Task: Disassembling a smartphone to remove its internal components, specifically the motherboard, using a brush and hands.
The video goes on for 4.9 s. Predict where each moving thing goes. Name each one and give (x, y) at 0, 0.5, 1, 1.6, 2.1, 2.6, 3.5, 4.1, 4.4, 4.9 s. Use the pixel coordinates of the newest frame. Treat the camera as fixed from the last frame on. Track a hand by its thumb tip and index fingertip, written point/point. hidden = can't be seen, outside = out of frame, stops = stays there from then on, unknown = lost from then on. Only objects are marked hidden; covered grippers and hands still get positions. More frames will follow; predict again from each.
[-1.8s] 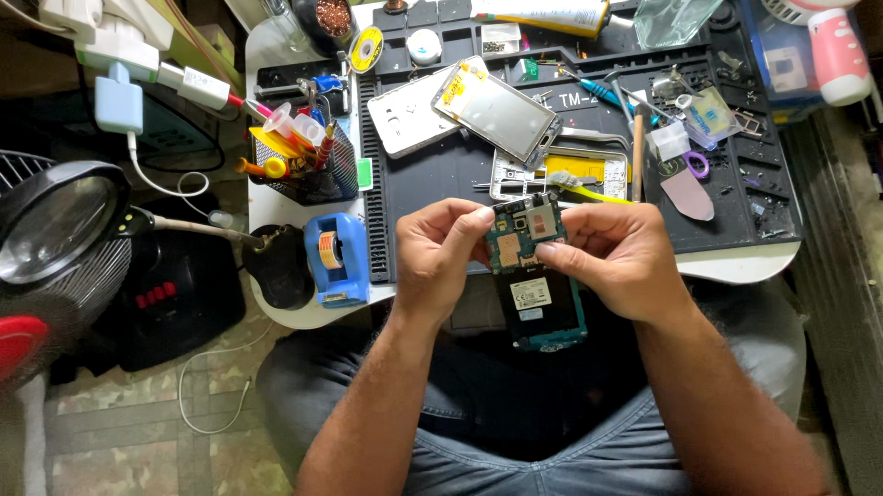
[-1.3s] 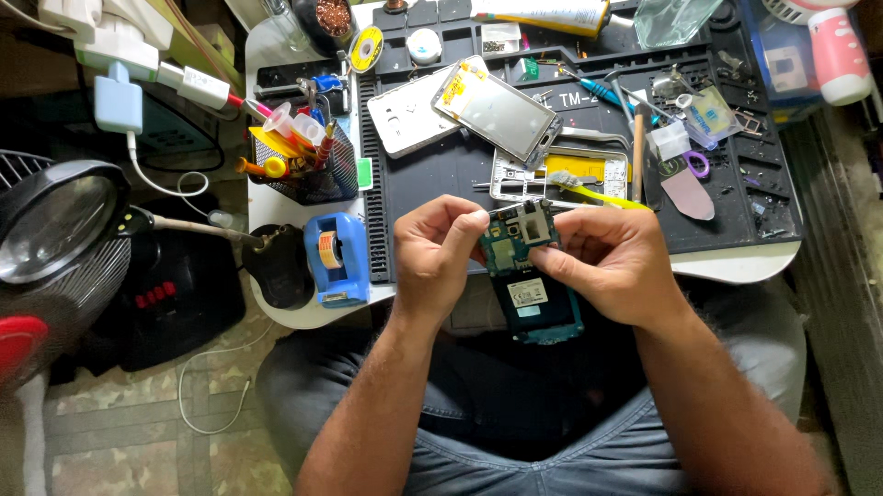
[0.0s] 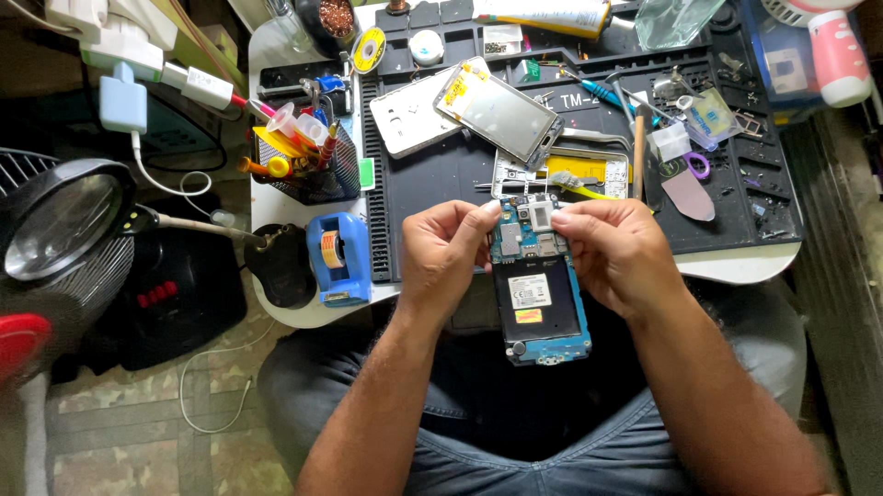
phone chassis with blue motherboard: (538, 280) (510, 225) (495, 202) (485, 194) (482, 192) (420, 157) (520, 235) (433, 197) (432, 195) (460, 206)
phone front glass panel: (499, 113) (499, 113) (499, 113) (499, 113) (499, 113) (499, 113) (499, 113) (484, 108) (497, 91) (532, 202)
left hand: (494, 205)/(496, 226) (480, 195)/(482, 209) (492, 199)/(471, 181) (515, 215)/(463, 177) (521, 251)/(460, 188) (446, 223)/(415, 141) (512, 257)/(525, 204) (428, 200)/(419, 166) (422, 196)/(428, 168) (456, 188)/(469, 174)
right hand: (559, 213)/(544, 225) (550, 246)/(527, 238) (538, 245)/(524, 218) (539, 232)/(538, 199) (538, 222)/(529, 220) (617, 172)/(624, 151) (590, 180)/(590, 180) (493, 147)/(518, 88) (491, 142)/(534, 97) (517, 243)/(556, 169)

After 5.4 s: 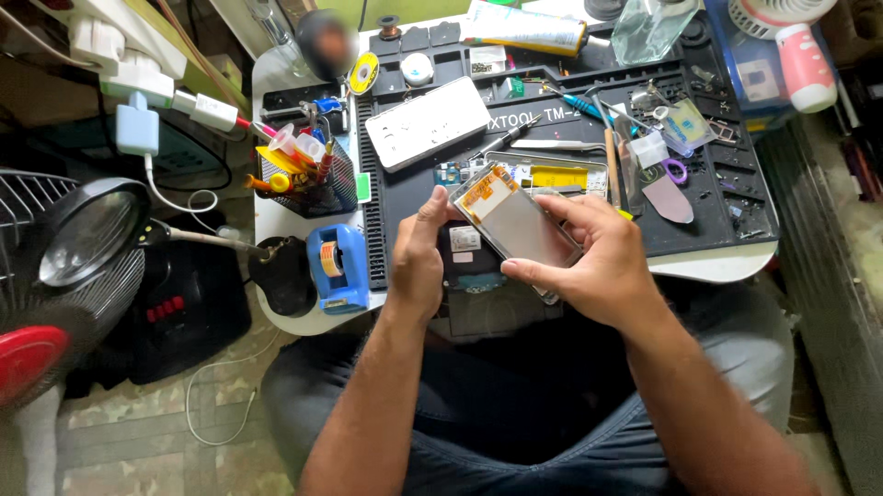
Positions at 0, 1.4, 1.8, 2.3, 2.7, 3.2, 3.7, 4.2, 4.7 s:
phone chassis with blue motherboard: (462, 234) (435, 211) stops
phone front glass panel: (513, 227) (503, 209) (469, 223) (501, 255) (514, 266) (504, 260) (488, 253) (487, 249) (456, 219)
yellow toothbrush: (572, 203) (572, 203) (581, 208) (591, 180) (592, 175) (570, 205) (553, 229) (563, 214) (493, 270)
left hand: (439, 189)/(481, 215) (483, 211)/(469, 170) (476, 230)/(471, 183) (483, 231)/(519, 186) (495, 251)/(545, 210) (488, 244)/(533, 216) (464, 237)/(510, 194) (450, 200)/(516, 191) (409, 203)/(468, 179)
right hand: (508, 271)/(532, 197) (525, 231)/(529, 187) (565, 204)/(567, 176) (585, 182)/(596, 175) (585, 185)/(580, 188) (571, 207)/(565, 202) (558, 233)/(555, 235) (575, 212)/(569, 212) (516, 266)/(508, 278)

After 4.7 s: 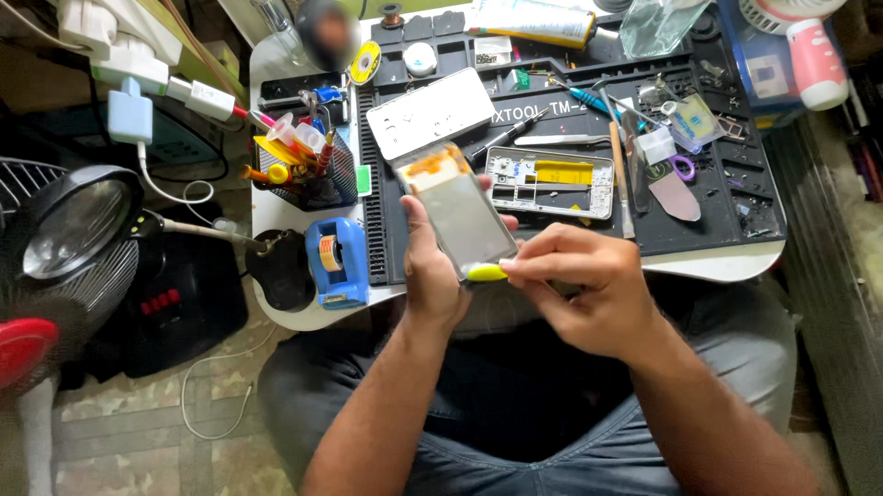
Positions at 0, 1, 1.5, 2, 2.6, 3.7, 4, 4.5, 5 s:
phone front glass panel: (459, 216) (495, 237) (514, 270) (514, 257) (547, 266) (528, 255) (528, 262) (515, 257) (510, 263)
yellow toothbrush: (502, 271) (543, 211) (516, 258) (598, 210) (618, 219) (627, 205) (623, 205) (598, 237) (551, 262)
left hand: (410, 198)/(471, 174) (435, 218)/(508, 203) (435, 209)/(549, 209) (444, 201)/(556, 212) (554, 261)/(535, 184) (519, 239)/(468, 166) (487, 206)/(505, 200) (448, 199)/(475, 238) (441, 218)/(495, 176)
right hand: (521, 266)/(513, 278) (554, 230)/(539, 244) (532, 264)/(529, 279) (580, 213)/(586, 207) (562, 226)/(555, 207) (566, 217)/(569, 208) (562, 219)/(563, 213) (529, 263)/(532, 241) (516, 295)/(512, 240)

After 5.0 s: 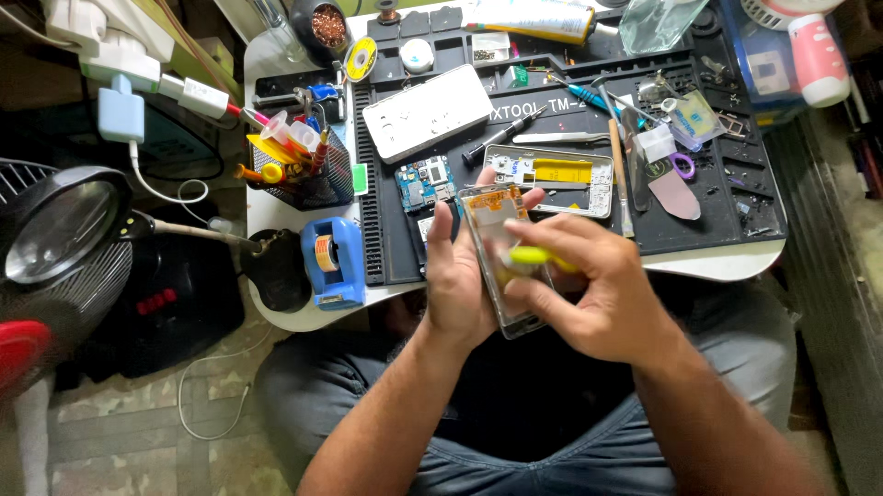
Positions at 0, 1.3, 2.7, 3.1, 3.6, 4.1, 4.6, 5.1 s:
phone chassis with blue motherboard: (428, 200) (438, 208) (484, 222) (509, 231) (515, 231) stops
phone front glass panel: (505, 259) (636, 161) (556, 214) (547, 223) (536, 230) (525, 233) stops
yellow toothbrush: (545, 258) (608, 195) stops
left hand: (436, 215)/(491, 172) (491, 235)/(410, 174) (448, 204)/(493, 175) (495, 211)/(508, 163) (505, 217)/(505, 166) (523, 230)/(499, 169) (521, 222)/(489, 171) (527, 232)/(485, 171)
right hand: (511, 291)/(507, 236) (654, 182)/(644, 132) (570, 225)/(549, 176) (552, 238)/(546, 178) (530, 250)/(531, 183) (510, 273)/(519, 185) (534, 257)/(515, 194) (532, 263)/(518, 195)

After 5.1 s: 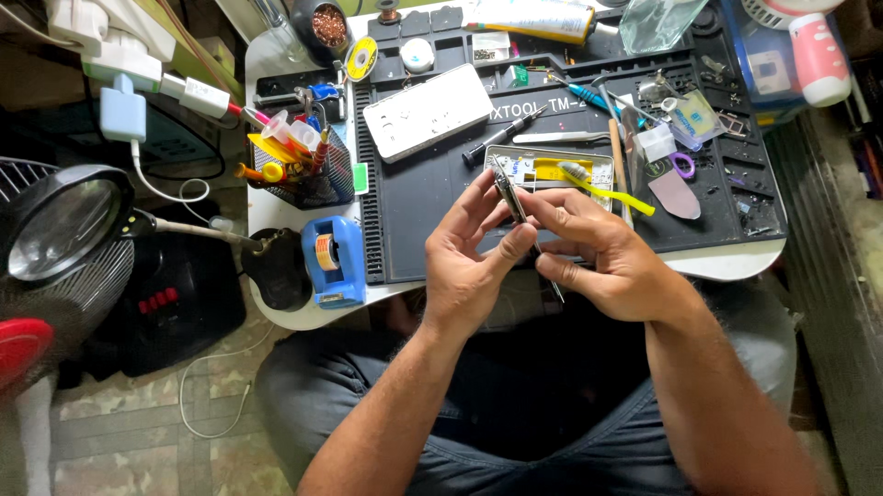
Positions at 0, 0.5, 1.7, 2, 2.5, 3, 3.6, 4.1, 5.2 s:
phone chassis with blue motherboard: (523, 227) (507, 225) (507, 254) (516, 226) (507, 228) (520, 234) (521, 241) (517, 243) (507, 245)
left hand: (529, 230)/(488, 169) (500, 200)/(474, 177) (505, 220)/(493, 205) (472, 190)/(484, 189) (467, 203)/(474, 189) (500, 247)/(490, 187) (498, 241)/(498, 204) (487, 225)/(490, 205) (478, 223)/(483, 212)
right hand: (533, 261)/(521, 193) (574, 226)/(515, 215) (510, 220)/(507, 221) (512, 181)/(512, 185) (503, 195)/(502, 179) (525, 207)/(523, 167) (523, 211)/(524, 154) (530, 229)/(535, 166) (513, 224)/(517, 169)

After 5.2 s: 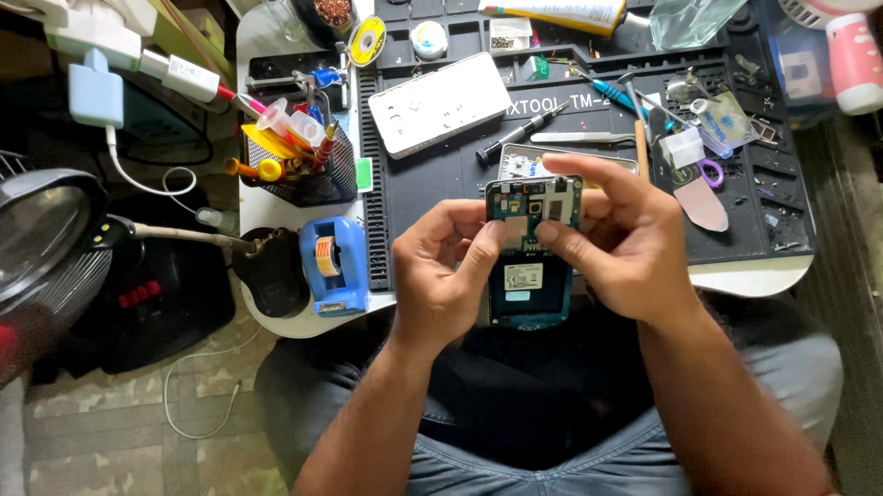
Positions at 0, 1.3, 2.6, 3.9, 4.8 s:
phone chassis with blue motherboard: (531, 252) (428, 211) (481, 249) (509, 214) (530, 226)
white rectangular tray with screws: (439, 105) (439, 105) (467, 84) (457, 106) (457, 106)
silver phone midframe with yellow tape: (538, 163) (561, 181) (570, 178) stops
left hand: (501, 228)/(506, 215) (428, 204)/(429, 162) (472, 244)/(491, 205) (493, 209)/(482, 194) (483, 205)/(470, 218)
right hand: (539, 229)/(545, 168) (570, 222)/(581, 182) (496, 133)/(484, 43) (548, 246)/(539, 239) (599, 210)/(582, 195)

